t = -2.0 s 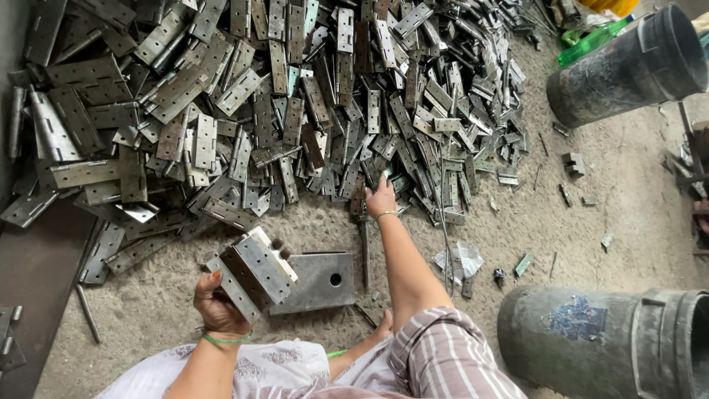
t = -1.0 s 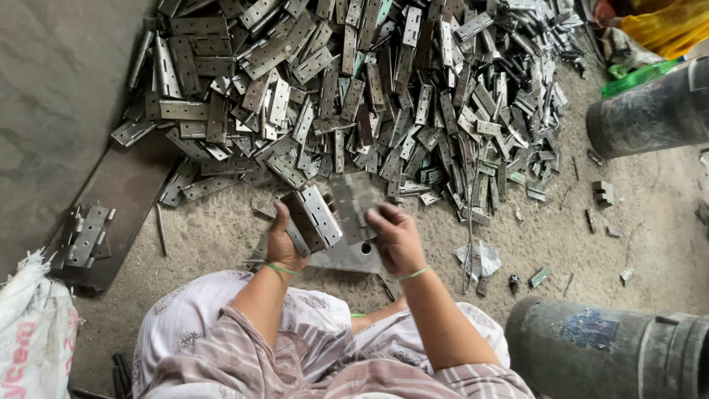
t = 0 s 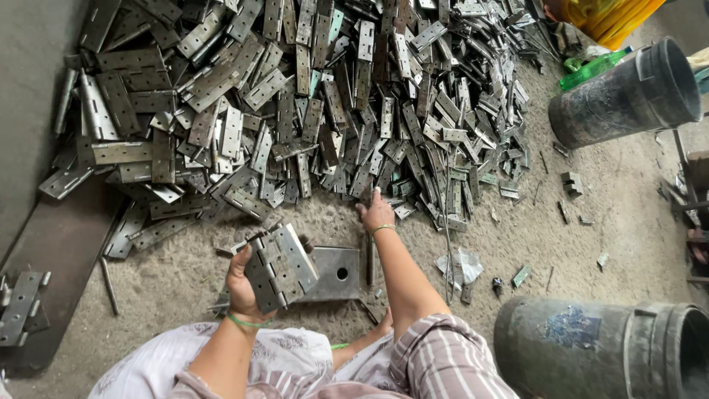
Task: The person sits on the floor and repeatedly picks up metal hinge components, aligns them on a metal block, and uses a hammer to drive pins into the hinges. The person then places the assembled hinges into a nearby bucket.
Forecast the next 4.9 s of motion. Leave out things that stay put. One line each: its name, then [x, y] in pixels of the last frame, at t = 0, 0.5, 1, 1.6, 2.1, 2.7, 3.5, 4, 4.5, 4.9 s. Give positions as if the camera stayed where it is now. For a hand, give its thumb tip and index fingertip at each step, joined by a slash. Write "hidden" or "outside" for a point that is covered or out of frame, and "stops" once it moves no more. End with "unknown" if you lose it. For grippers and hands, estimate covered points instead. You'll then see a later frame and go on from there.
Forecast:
stack of metal hinges: [280, 267] [273, 260] [263, 291] [264, 299] [281, 279] [274, 253] [276, 288] [272, 301] [268, 310] [261, 326]
dark steel hinge: hidden hidden hidden hidden [348, 188] [330, 149] [338, 257] [341, 278] [339, 270] [387, 277]
shiny steel hinge: [370, 195] [371, 197] [344, 265] hidden hidden hidden hidden hidden hidden hidden
left hand: [249, 245]/[288, 231] [239, 241]/[263, 233] [219, 276]/[271, 248] [222, 295]/[273, 273] [268, 272]/[286, 266] [259, 243]/[293, 225] [261, 278]/[280, 267] [256, 288]/[271, 274] [251, 295]/[266, 278] [241, 320]/[264, 290]
right hand: [354, 204]/[378, 183] [378, 192]/[372, 191] [341, 275]/[338, 273] [281, 378]/[275, 349] [332, 190]/[344, 176] [324, 164]/[337, 156] [345, 269]/[335, 268] [349, 275]/[346, 271] [342, 280]/[337, 279] [385, 276]/[385, 279]

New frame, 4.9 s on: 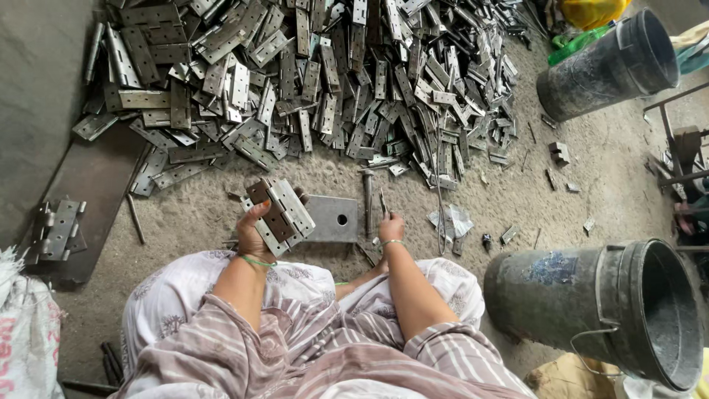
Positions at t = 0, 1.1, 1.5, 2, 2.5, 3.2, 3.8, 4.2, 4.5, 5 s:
stack of metal hinges: [279, 216] [291, 170] [285, 180] [283, 205] [280, 217] [279, 213] [321, 238] [331, 209] stops
large steel bolt hammer: [368, 204] [368, 204] [368, 204] [368, 204] [368, 204] [368, 204] [368, 204] [368, 204] [368, 204] [373, 188]
grey steel hinge: hidden [358, 130] [361, 129] [344, 203] [351, 213] [273, 210] hidden hidden hidden hidden
left hand: [263, 205]/[280, 191] [282, 160]/[303, 150] [272, 171]/[294, 157] [270, 194]/[291, 178] [268, 206]/[287, 193] [242, 202]/[285, 188] [326, 229]/[333, 227] [349, 223]/[334, 200] [344, 222]/[332, 190] [338, 221]/[330, 196]
right hand: [383, 206]/[383, 211] [351, 134]/[358, 134] [376, 142]/[362, 138] [352, 211]/[345, 209] [349, 214]/[349, 213] [288, 250]/[285, 231] [333, 243]/[331, 219] [337, 234]/[346, 201] [337, 224]/[340, 195] [371, 209]/[375, 192]

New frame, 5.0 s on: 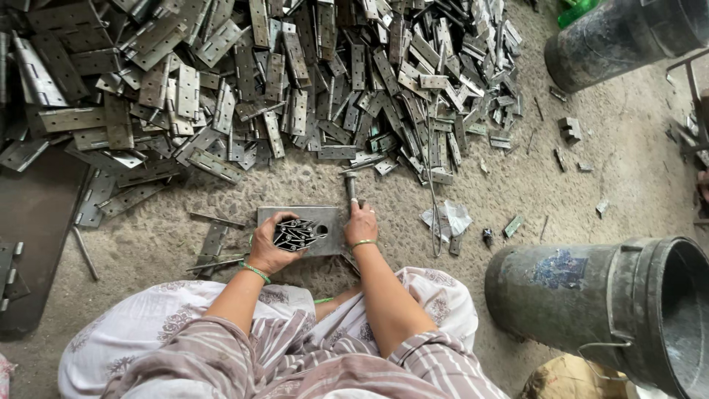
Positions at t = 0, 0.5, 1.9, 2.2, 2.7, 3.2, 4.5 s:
stack of metal hinges: [297, 235] [299, 229] [297, 230] [302, 229] [300, 230] [302, 228] [422, 313]
large steel bolt hammer: [351, 196] [349, 189] [315, 225] [304, 233] [343, 198] [346, 215] [346, 215]
left hand: [306, 245]/[295, 218] [309, 242]/[298, 213] [307, 241]/[297, 214] [310, 245]/[296, 215] [308, 241]/[296, 216] [305, 243]/[292, 216] [443, 332]/[464, 277]
right hand: [352, 219]/[355, 199] [341, 194]/[354, 171] [321, 249]/[321, 241] [316, 258]/[316, 251] [338, 225]/[340, 214] [318, 237]/[314, 212] [440, 327]/[415, 301]

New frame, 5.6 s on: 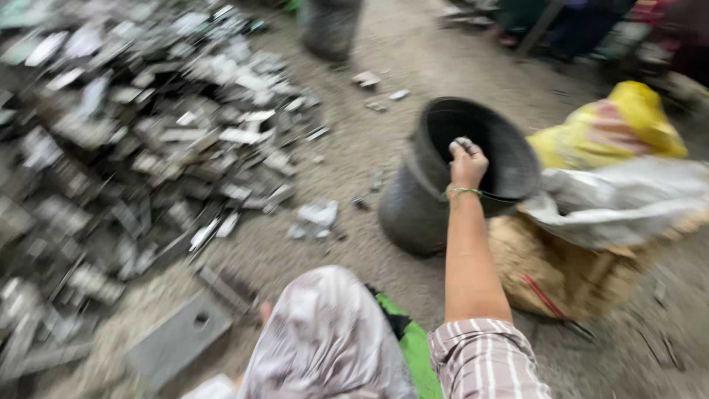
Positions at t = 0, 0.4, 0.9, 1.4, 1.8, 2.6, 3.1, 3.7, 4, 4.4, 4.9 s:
large steel bolt hammer: [222, 290] [222, 290] [222, 290] [222, 290] [222, 290] [222, 290] [222, 290] [208, 256] [165, 296] [166, 316] [176, 321]
dark steel hinge: [237, 285] [237, 285] [227, 268] [206, 264] [136, 329] [146, 321] [147, 319] [148, 338] [146, 335] [152, 338] [153, 342]
left hand: [105, 391]/[95, 349] [115, 372]/[103, 353] [134, 343]/[127, 337] [149, 330]/[145, 326] [134, 325]/[134, 327] [134, 330]/[127, 328] [120, 326]/[122, 323] [154, 347]/[130, 352] [151, 345]/[128, 353] [149, 350]/[129, 356] [153, 350]/[123, 356]
right hand: [457, 140]/[460, 136] [238, 223]/[243, 209] [230, 283]/[235, 261] [208, 260]/[212, 263] [157, 321]/[149, 316] [168, 305]/[164, 308] [170, 297]/[172, 300] [212, 266]/[222, 258] [188, 302]/[190, 295] [184, 321]/[193, 312] [199, 321]/[211, 310]

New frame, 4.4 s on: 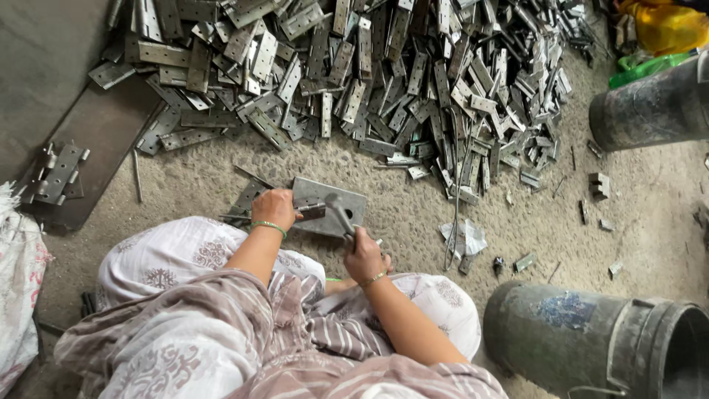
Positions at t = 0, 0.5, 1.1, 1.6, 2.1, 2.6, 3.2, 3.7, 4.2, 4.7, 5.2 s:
large steel bolt hammer: [341, 218] [334, 221] [333, 209] [353, 197] [332, 206] [366, 189] [392, 203] stops
long bent wire rake: [456, 211] [456, 211] [456, 211] [456, 211] [456, 211] [456, 211] [456, 211] [456, 211] [456, 211] [456, 211] [460, 170]
dark steel hinge: [310, 212] [307, 214] [302, 198] [301, 202] [313, 204] [312, 193] [325, 205] [479, 242] hidden hidden hidden
left hand: [300, 216]/[287, 204] [301, 218]/[284, 198] [296, 211]/[275, 197] [309, 214]/[299, 196] [294, 208]/[305, 199] [300, 205]/[300, 198] [320, 210]/[315, 201] [298, 221]/[301, 215] [317, 227]/[316, 219] [314, 220]/[311, 210] [329, 204]/[324, 196]
right hand: [344, 234]/[351, 232] [342, 238]/[353, 239] [340, 229]/[346, 227] [360, 214]/[352, 225] [343, 223]/[341, 230] [369, 204]/[359, 215] [354, 204]/[353, 196] [467, 254]/[467, 241] [640, 310]/[635, 299] [447, 226]/[462, 219] [454, 206]/[459, 205]

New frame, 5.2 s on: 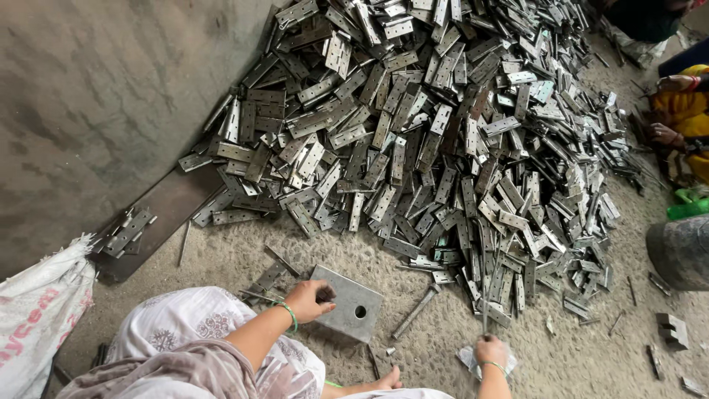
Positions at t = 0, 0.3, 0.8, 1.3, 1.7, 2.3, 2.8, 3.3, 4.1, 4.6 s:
long bent wire rake: [484, 290] [507, 297] [344, 129] [228, 85] [228, 101] [334, 214] [311, 194] [210, 121] [354, 239] [268, 148]
left hand: [333, 306]/[331, 297] [336, 306]/[333, 295] [329, 307]/[328, 293] [319, 296]/[317, 282] [316, 288]/[312, 274] [321, 295]/[317, 279] [318, 288]/[317, 262] [307, 261]/[302, 235] [300, 271]/[294, 246] [313, 274]/[309, 250]
right hand: [478, 331]/[484, 331] [531, 338]/[535, 341] [415, 221]/[417, 203] [315, 152]/[308, 136] [318, 181]/[308, 160] [423, 284]/[411, 256] [396, 250]/[393, 230] [314, 174]/[294, 158] [451, 286]/[430, 254] [374, 214]/[366, 197]

